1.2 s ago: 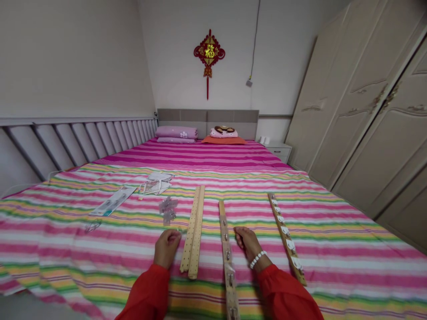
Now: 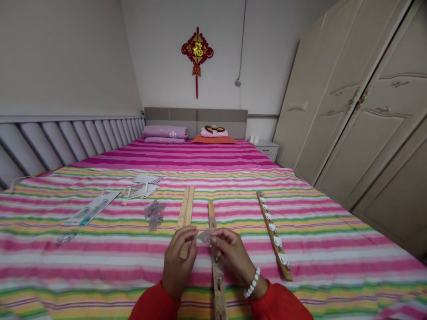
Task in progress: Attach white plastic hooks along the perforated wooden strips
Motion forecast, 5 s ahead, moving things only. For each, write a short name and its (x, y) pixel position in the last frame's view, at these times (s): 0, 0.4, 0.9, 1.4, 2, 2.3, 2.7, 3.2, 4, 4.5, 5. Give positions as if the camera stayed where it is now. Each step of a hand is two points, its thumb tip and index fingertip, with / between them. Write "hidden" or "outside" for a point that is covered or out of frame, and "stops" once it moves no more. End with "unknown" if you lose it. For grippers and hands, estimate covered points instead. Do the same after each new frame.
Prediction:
clear adhesive hook: (205, 237) (207, 232) (213, 214) stops
left hand: (194, 240)/(198, 234) (206, 237)/(205, 237) (212, 213)/(210, 216) (211, 211)/(209, 212) (209, 214)/(208, 215) (209, 216)/(208, 216) (210, 217)/(209, 218) (212, 218)/(208, 218) (212, 219)/(209, 218) (212, 211)/(209, 210) unknown
right hand: (211, 237)/(212, 238) (212, 235)/(213, 238) (216, 212)/(218, 215) (214, 209)/(216, 211) (215, 212)/(216, 213) (214, 213)/(216, 215) (212, 210)/(216, 212) (211, 212)/(217, 212) (211, 210)/(217, 210) (215, 207)/(217, 212) (219, 213)/(223, 220)

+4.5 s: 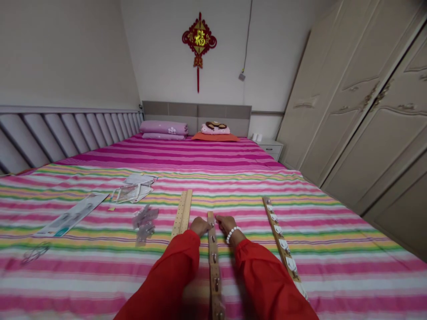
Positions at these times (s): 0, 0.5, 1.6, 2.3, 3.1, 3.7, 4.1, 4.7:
clear adhesive hook: hidden hidden (136, 238) (181, 260) (205, 276) (210, 264) (213, 226) (212, 207)
right hand: (215, 214)/(217, 221) (219, 223)/(224, 231) (227, 247)/(233, 258) (224, 249)/(226, 255) (213, 262)/(216, 271) (214, 250)/(214, 251) (215, 221)/(215, 221) (214, 208)/(212, 205)

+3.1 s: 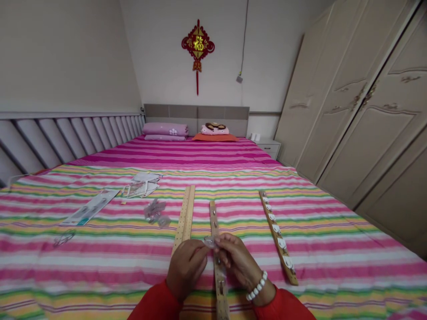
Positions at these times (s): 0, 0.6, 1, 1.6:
clear adhesive hook: (210, 243) (213, 237) (215, 211) (213, 199)
left hand: (203, 252)/(211, 250) (212, 237)/(208, 240) (214, 212)/(210, 214) (211, 201)/(210, 204)
right hand: (216, 237)/(218, 245) (216, 229)/(216, 231) (216, 209)/(217, 210) (215, 200)/(214, 198)

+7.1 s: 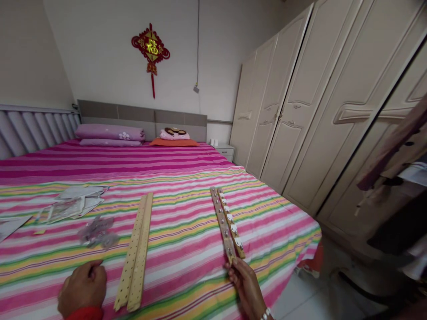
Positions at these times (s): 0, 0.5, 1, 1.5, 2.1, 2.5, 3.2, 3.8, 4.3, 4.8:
perforated wooden strip: (142, 244) (142, 244) (142, 244) (142, 244) (140, 247) (156, 245) (167, 247) stops
clear adhesive hook: (109, 241) (109, 241) (109, 241) (109, 241) (109, 241) (109, 241) (109, 241) (102, 247) (96, 256) (83, 261)
left hand: (98, 266)/(101, 262) (98, 266)/(100, 261) (99, 267)/(100, 262) (97, 267)/(101, 263) (94, 270)/(101, 267) (94, 271)/(101, 267) (105, 256)/(99, 254) (110, 248)/(105, 241) (99, 257)/(90, 258) (72, 260)/(69, 257)
right hand: (233, 259)/(230, 260) (233, 258)/(231, 260) (238, 256)/(236, 258) (215, 282)/(213, 287) (134, 295)/(136, 305) (160, 293)/(160, 303) (182, 281)/(177, 291) (181, 282)/(176, 297) stops

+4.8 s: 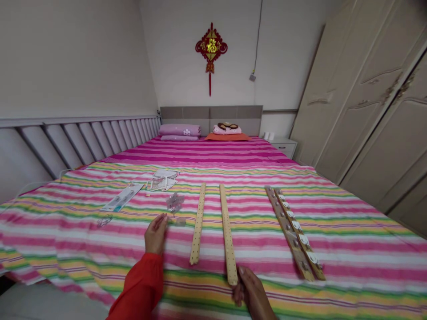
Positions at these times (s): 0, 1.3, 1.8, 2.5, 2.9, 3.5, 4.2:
clear adhesive hook: (171, 220) (234, 260) (232, 265) (232, 267) stops
left hand: (166, 216)/(164, 214) (225, 249)/(230, 252) (228, 258)/(231, 267) (233, 264)/(232, 269) stops
right hand: (239, 267)/(235, 279) (241, 265)/(241, 273) (240, 267)/(243, 275) (238, 267)/(243, 278) (235, 264)/(243, 275) (230, 252)/(237, 262) (227, 255)/(235, 260)

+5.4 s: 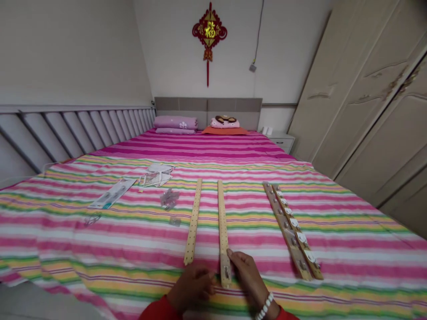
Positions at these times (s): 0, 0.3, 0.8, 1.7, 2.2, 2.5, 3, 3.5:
clear adhesive hook: (175, 221) (176, 223) (171, 227) (228, 239) (228, 245) (228, 239) (226, 243) (226, 246)
left hand: (215, 268)/(213, 275) (183, 222)/(179, 217) (178, 225)/(174, 225) (223, 242)/(221, 241) (230, 242)/(229, 243) (226, 237)/(223, 238) (225, 240)/(221, 241) (225, 241)/(220, 243)
right hand: (228, 249)/(231, 266) (232, 248)/(233, 267) (239, 246)/(240, 261) (232, 239)/(230, 240) (228, 234)/(225, 230) (231, 229)/(231, 228) (228, 236)/(230, 239) (227, 239)/(230, 242)

